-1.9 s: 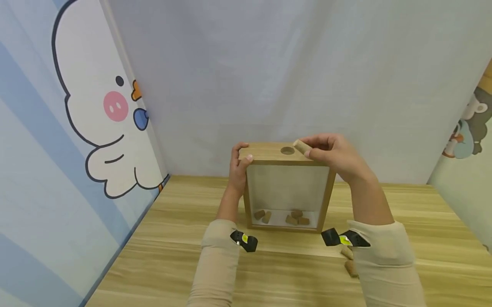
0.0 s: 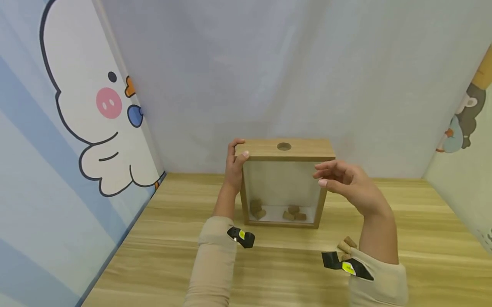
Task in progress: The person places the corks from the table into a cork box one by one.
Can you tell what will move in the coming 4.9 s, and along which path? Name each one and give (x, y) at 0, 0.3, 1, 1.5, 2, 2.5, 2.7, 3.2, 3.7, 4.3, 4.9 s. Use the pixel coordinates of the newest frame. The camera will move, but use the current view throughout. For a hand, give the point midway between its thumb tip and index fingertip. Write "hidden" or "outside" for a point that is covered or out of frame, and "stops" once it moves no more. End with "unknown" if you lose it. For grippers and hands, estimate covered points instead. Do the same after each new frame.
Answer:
light tan cork: hidden (363, 255) (363, 255) (363, 255) (362, 254) (366, 255) (367, 253) (350, 225) (336, 200) (329, 173) (304, 136)
right hand: (311, 175) (321, 195) (345, 223) (357, 240) (356, 248) (359, 247) (361, 245) (343, 219) (329, 197) (322, 175) (294, 139)

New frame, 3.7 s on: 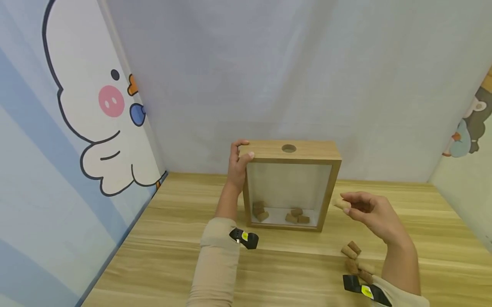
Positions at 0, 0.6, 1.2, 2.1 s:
light tan cork: (342, 204) (336, 177) (311, 138) (291, 140)
right hand: (334, 201) (327, 178) (300, 140) (284, 141)

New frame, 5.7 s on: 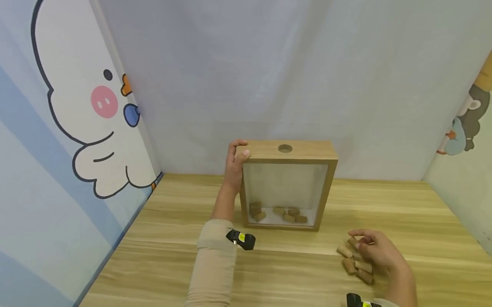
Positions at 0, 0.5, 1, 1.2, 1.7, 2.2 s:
brown cork: (354, 243) (334, 226) (315, 202) (308, 185) (293, 142) (288, 142)
right hand: (345, 236) (325, 220) (305, 197) (299, 184) (285, 142) (281, 141)

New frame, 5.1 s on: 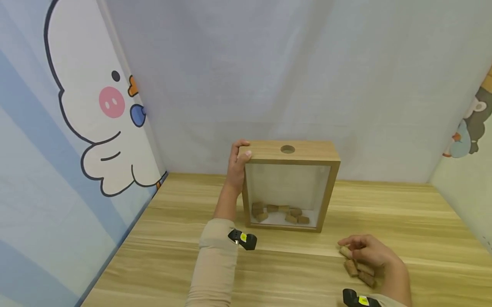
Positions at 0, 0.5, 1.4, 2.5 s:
light tan cork: (346, 252) (345, 240) (323, 202) (290, 138)
right hand: (336, 244) (337, 233) (316, 198) (282, 140)

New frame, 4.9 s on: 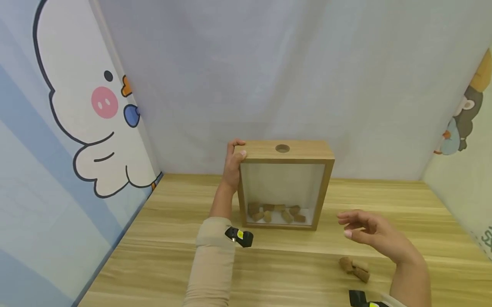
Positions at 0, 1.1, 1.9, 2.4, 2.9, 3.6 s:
brown cork: (346, 264) (347, 265) (341, 245) (317, 211) (300, 177) (292, 138)
right hand: (334, 220) (338, 256) (330, 238) (307, 209) (293, 177) (285, 141)

